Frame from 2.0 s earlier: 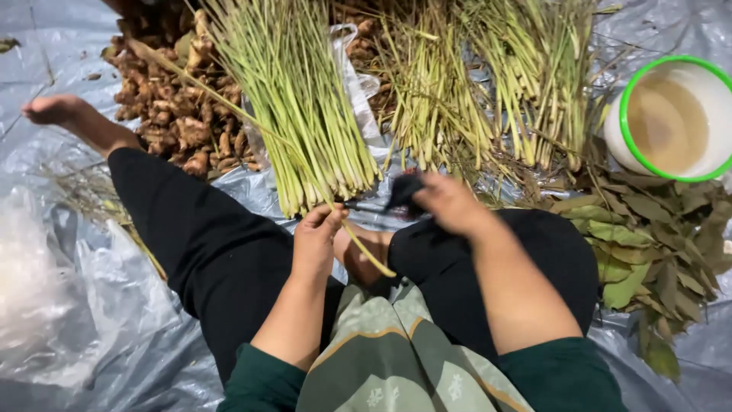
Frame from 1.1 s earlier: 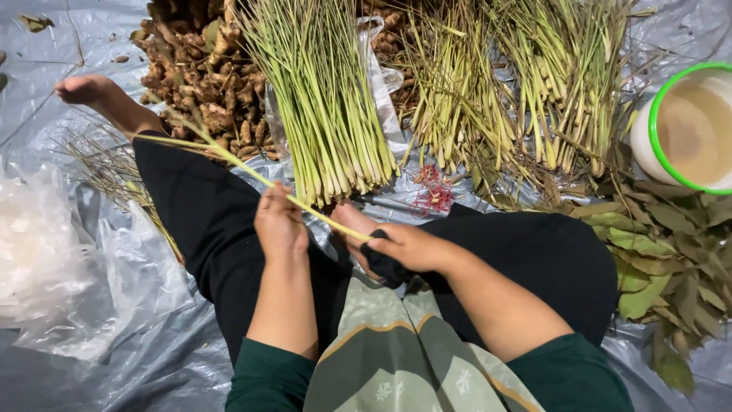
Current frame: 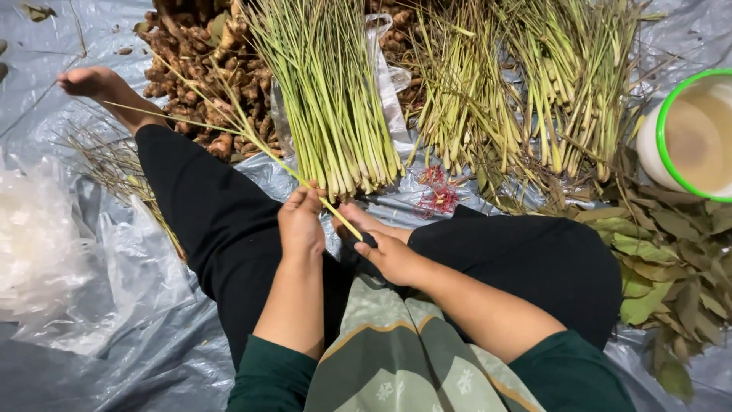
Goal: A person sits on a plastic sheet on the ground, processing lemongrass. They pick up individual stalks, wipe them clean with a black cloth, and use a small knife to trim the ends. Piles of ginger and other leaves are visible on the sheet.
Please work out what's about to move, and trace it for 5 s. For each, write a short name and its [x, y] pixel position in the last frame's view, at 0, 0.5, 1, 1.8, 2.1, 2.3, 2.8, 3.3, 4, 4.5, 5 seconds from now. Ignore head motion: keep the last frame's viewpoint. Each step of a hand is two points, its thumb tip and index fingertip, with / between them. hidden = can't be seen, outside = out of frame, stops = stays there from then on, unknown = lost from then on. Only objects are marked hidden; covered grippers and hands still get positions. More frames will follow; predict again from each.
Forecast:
black cloth: [364, 244] [366, 258] [377, 253] [370, 259] [381, 218] [381, 217] [363, 207] [373, 195] [551, 164] [568, 134] [537, 128]
thin yellowish lemongrass stalk: [274, 158] [264, 167] [231, 167] [281, 126] [318, 113] [325, 111] [321, 108] [325, 113] hidden hidden hidden
left hand: [312, 189]/[313, 182] [293, 187]/[295, 178] [259, 184]/[259, 176] [318, 184]/[318, 166] [335, 187]/[337, 170] [336, 190]/[338, 175] [332, 190]/[336, 177] [325, 187]/[331, 182] [402, 242]/[408, 239] [396, 230]/[404, 224] [394, 229]/[403, 223]
right hand: [348, 243]/[350, 241] [357, 248]/[367, 260] [375, 251]/[368, 245] [355, 260]/[356, 248] [366, 210]/[371, 200] [364, 206]/[368, 197] [351, 194]/[353, 181] [367, 195]/[362, 178] [538, 168]/[536, 168] [558, 138]/[554, 130] [528, 137]/[537, 126]

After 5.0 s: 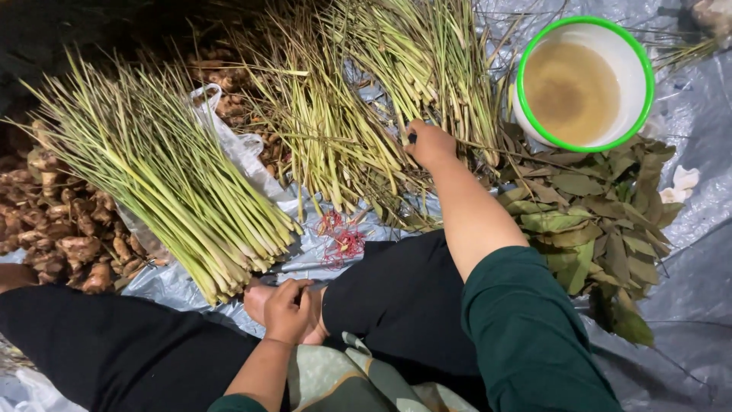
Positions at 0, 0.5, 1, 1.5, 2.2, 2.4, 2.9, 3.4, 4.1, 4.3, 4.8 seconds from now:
black cloth: [412, 137] [397, 145] [407, 140] [432, 142] [383, 266] [354, 291] [355, 287] [328, 298] [321, 295] [319, 297] [323, 293]
green leafy lemongrass stalk: hidden hidden [404, 71] [401, 56] [319, 120] [239, 172] [159, 242] [195, 216] [276, 187] [284, 183] [272, 188]
left hand: [305, 293]/[311, 283] [306, 293]/[312, 284] [306, 293]/[311, 284] [311, 289]/[315, 285] [326, 276]/[325, 270] [297, 269]/[308, 249] [265, 295]/[262, 282] [299, 301]/[290, 285] [314, 305]/[299, 293] [316, 305]/[297, 293] [319, 310]/[308, 287]
right hand: [407, 149]/[412, 135] [394, 149]/[398, 151] [407, 148]/[411, 134] [422, 109]/[424, 118] [368, 238]/[364, 225] [328, 285]/[324, 262] [322, 269]/[333, 264] [301, 282]/[294, 276] [299, 271]/[294, 264] [296, 278]/[294, 268] [298, 272]/[300, 269]

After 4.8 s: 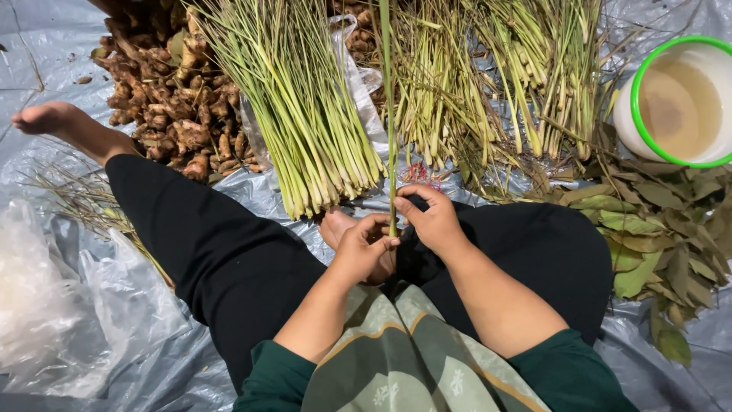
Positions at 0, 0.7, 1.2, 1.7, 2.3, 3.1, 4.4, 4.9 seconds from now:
black cloth: [414, 223] [413, 222] [408, 222] [403, 229] [402, 233] [406, 235] [404, 232] [483, 174]
green leafy lemongrass stalk: [390, 114] [408, 123] [402, 118] [353, 124] [295, 143] [232, 173] [277, 284] [240, 217]
left hand: [400, 241]/[393, 218] [395, 236]/[396, 219] [397, 243]/[389, 223] [391, 234]/[383, 214] [367, 211]/[369, 208] [353, 211]/[355, 206] [369, 221]/[359, 240] [339, 215]/[299, 192]
right hand: [395, 199]/[397, 197] [399, 198]/[398, 196] [395, 205]/[394, 201] [386, 217]/[385, 206] [385, 219]/[379, 212] [386, 200]/[385, 200] [404, 189]/[400, 196] [483, 141]/[481, 139]

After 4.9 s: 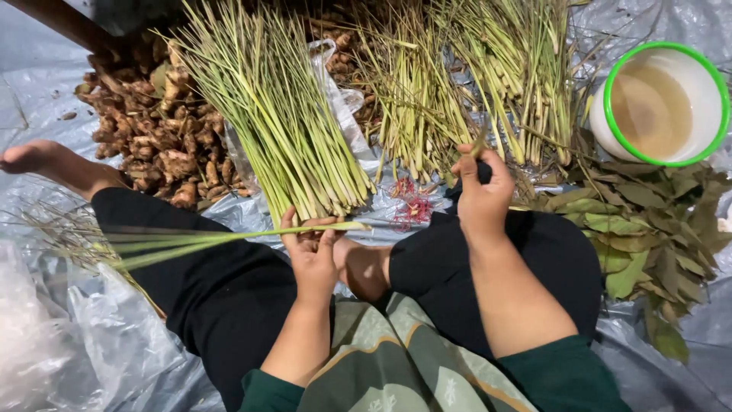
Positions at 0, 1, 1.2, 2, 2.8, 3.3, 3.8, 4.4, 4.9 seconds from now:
black cloth: [467, 183] [383, 236] [382, 229] [383, 227] [386, 227] [381, 235] [386, 224] [390, 218] [387, 227]
green leafy lemongrass stalk: [229, 238] [231, 222] [226, 222] [222, 230] [221, 221] [220, 193] [324, 142] [353, 141] [368, 120]
left hand: [328, 229]/[287, 209] [344, 235]/[310, 203] [340, 232]/[306, 202] [343, 234]/[311, 205] [342, 234]/[305, 201] [351, 234]/[326, 199] [373, 247]/[360, 219] [370, 244]/[371, 228] [374, 245]/[375, 236]
right hand: [465, 151]/[463, 149] [365, 237]/[368, 241] [362, 232]/[368, 234] [362, 235]/[364, 234] [379, 232]/[378, 229] [364, 239]/[366, 251] [364, 226]/[361, 214] [371, 214]/[370, 214] [364, 234]/[371, 232]

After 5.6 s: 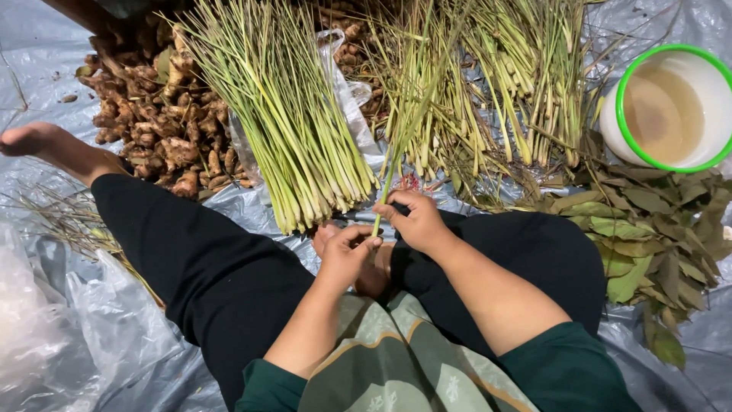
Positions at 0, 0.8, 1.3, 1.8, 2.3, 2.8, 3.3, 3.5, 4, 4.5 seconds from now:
black cloth: [399, 212] [400, 213] [394, 215] [402, 209] [406, 209] [359, 247] [384, 193] [354, 248] [380, 200] [372, 219]
green leafy lemongrass stalk: [406, 132] [385, 147] [378, 144] [399, 140] [365, 134] [293, 145] [222, 173] [272, 140] [285, 136] [363, 116]
left hand: [379, 241]/[377, 230] [375, 237]/[378, 233] [376, 234]/[380, 232] [380, 239]/[379, 229] [375, 238]/[371, 223] [359, 225]/[358, 219] [334, 219]/[337, 213] [350, 223]/[352, 219] [346, 220]/[348, 204] [327, 218]/[343, 246]
right hand: [374, 207]/[384, 214] [381, 203]/[373, 205] [372, 214]/[369, 206] [378, 200]/[383, 206] [399, 178]/[403, 170] [354, 233]/[350, 219] [397, 167]/[383, 170] [349, 230]/[345, 220] [404, 184]/[390, 183] [387, 206]/[378, 210]

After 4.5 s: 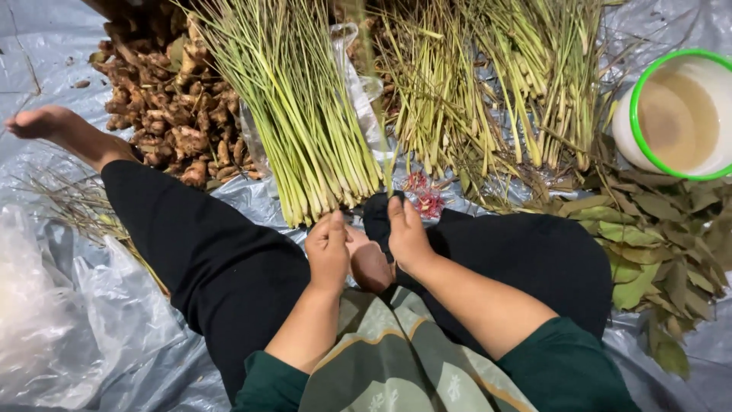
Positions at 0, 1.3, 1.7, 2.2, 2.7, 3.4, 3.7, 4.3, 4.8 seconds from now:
black cloth: [381, 217] [432, 194] [445, 196] [489, 164] [603, 91] [427, 194] [427, 162] [414, 187] [409, 198]
green leafy lemongrass stalk: [379, 114] [464, 93] [495, 115] [499, 161] [345, 152] [382, 83] [394, 85] [359, 87] [383, 85]
left hand: [338, 214]/[352, 242] [392, 261]/[405, 263] [411, 263]/[413, 258] [405, 289]/[410, 289] [343, 273]/[355, 274] [394, 211]/[388, 191] [386, 204]/[385, 191] [369, 210]/[367, 193] [379, 220]/[381, 208]
right hand: [397, 205]/[388, 210] [442, 174]/[422, 172] [451, 193]/[449, 181] [505, 151]/[500, 142] [653, 66]/[625, 68] [432, 167]/[433, 175] [433, 158]/[432, 160] [439, 168]/[432, 160] [420, 181]/[405, 168]

